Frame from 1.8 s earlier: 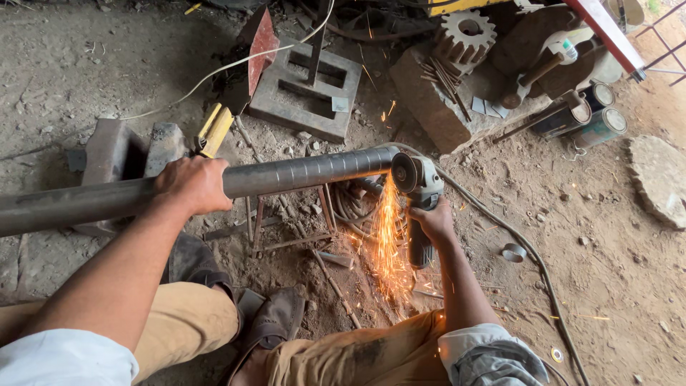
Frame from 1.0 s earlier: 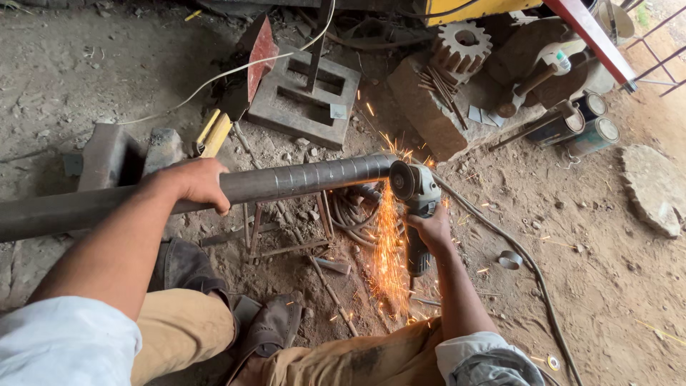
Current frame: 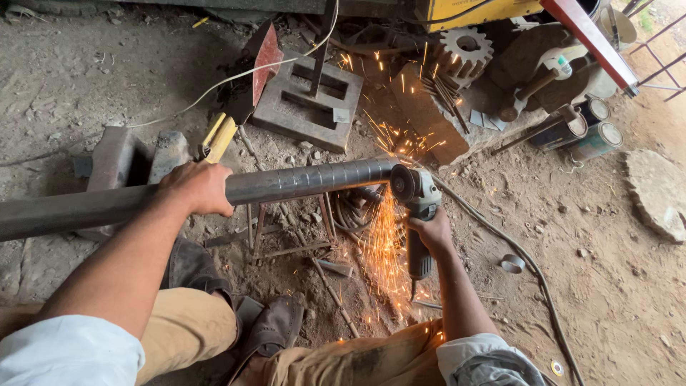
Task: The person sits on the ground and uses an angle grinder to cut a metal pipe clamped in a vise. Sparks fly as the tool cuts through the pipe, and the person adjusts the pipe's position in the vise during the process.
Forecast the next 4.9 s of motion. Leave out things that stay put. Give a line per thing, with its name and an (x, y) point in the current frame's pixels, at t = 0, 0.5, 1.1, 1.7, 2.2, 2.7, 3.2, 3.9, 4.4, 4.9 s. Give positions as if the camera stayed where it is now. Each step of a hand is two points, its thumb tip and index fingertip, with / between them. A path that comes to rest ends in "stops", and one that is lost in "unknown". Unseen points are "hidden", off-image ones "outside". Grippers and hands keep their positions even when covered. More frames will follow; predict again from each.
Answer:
left hand: (224, 214)/(226, 188) (229, 213)/(235, 180) (226, 211)/(225, 186) (224, 214)/(226, 191) (227, 211)/(225, 181) (218, 199)/(219, 180) (224, 212)/(225, 186) stops

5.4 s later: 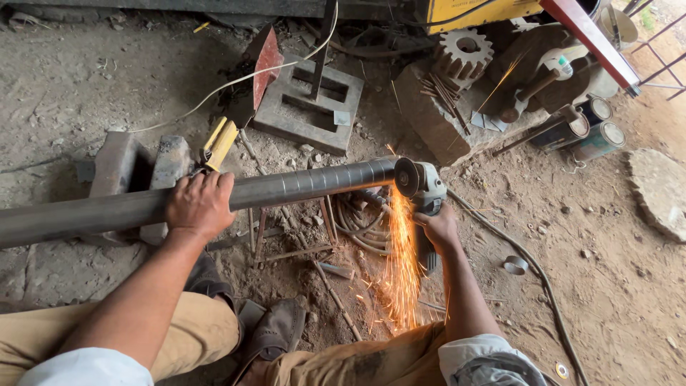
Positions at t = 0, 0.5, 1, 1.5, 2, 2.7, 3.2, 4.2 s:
left hand: (233, 208)/(225, 182) (232, 208)/(225, 186) (229, 209)/(224, 190) (230, 212)/(228, 186) (231, 217)/(228, 190) (227, 216)/(229, 197) (236, 211)/(237, 178) (218, 203)/(221, 188)

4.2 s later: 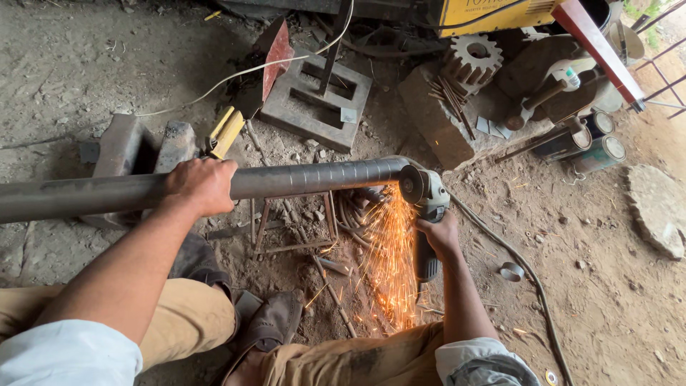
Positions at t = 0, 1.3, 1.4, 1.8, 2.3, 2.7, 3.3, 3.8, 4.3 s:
left hand: (222, 195)/(225, 180) (222, 192)/(226, 176) (224, 193)/(227, 176) (227, 208)/(228, 182) (229, 206)/(234, 182) (242, 203)/(240, 163) (238, 197)/(233, 170) (239, 198)/(236, 168) (236, 195)/(233, 174)

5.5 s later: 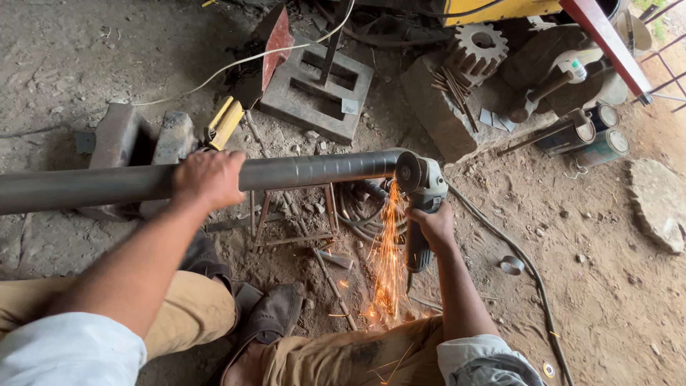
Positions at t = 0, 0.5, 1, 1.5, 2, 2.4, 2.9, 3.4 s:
long dark metal pipe: (200, 178) (199, 181) (170, 182) (179, 187) (182, 187) (182, 183) (177, 187) (185, 182)
angle grinder: (422, 206) (425, 209) (408, 187) (416, 209) (414, 213) (423, 209) stops
left hand: (232, 192)/(233, 163) (237, 203)/(234, 173) (218, 194)/(216, 165) (227, 195)/(231, 181) (223, 203)/(221, 175) (229, 194)/(224, 168) stops
right hand: (411, 214)/(422, 207) (409, 216)/(418, 209) (398, 197)/(402, 189) (405, 220)/(417, 220) (405, 221)/(416, 214) (413, 218)/(421, 210) stops

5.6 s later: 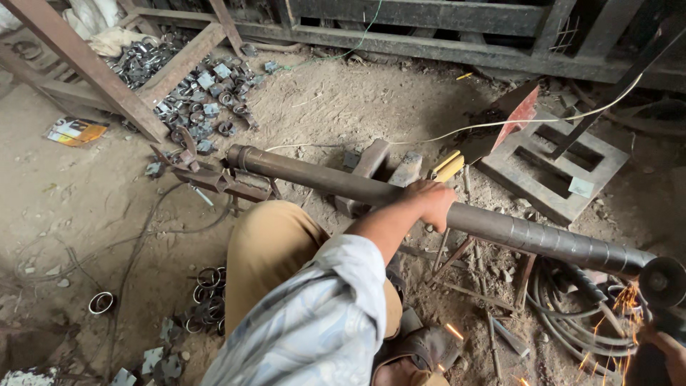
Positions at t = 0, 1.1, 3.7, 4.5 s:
long dark metal pipe: (413, 204) (435, 192) (413, 198) (410, 197)
angle grinder: (665, 316) outside (678, 294) outside
left hand: (436, 230)/(445, 207) (457, 204)/(467, 188) (424, 223)/(434, 203) (430, 197)/(436, 189)
right hand: (653, 342)/(662, 351) outside (647, 325)/(657, 325) (661, 347)/(678, 341)

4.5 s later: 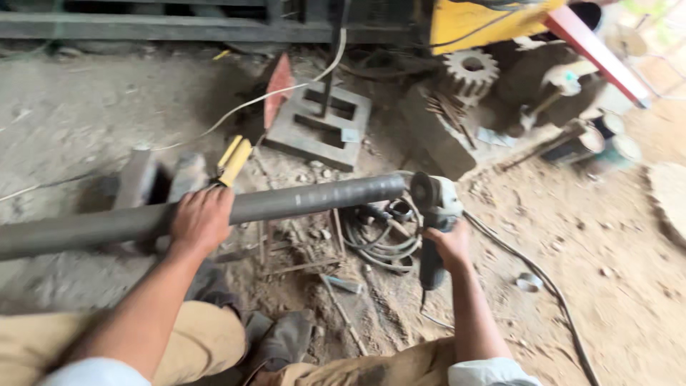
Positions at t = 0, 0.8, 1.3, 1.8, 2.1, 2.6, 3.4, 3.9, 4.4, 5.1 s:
long dark metal pipe: (204, 213) (237, 204) (237, 202) (239, 201) (234, 204) (230, 204) (223, 205) (229, 207) stops
angle grinder: (436, 224) (442, 222) (443, 223) (444, 219) (444, 219) (451, 218) stops
left hand: (225, 204)/(227, 194) (237, 226)/(245, 207) (239, 223)/(244, 201) (247, 213)/(242, 183) (248, 217)/(245, 189) (247, 214)/(249, 193) (254, 213)/(250, 183) (246, 213)/(249, 190) (247, 222)/(248, 199) (247, 204)/(250, 191)
right hand: (423, 233)/(429, 223) (430, 232)/(438, 221) (432, 232)/(438, 224) (431, 228)/(438, 220) (432, 226)/(441, 218) (438, 228)/(447, 218) (439, 227)/(448, 217) (437, 225)/(446, 215) (435, 230)/(446, 220) (440, 226)/(446, 216)

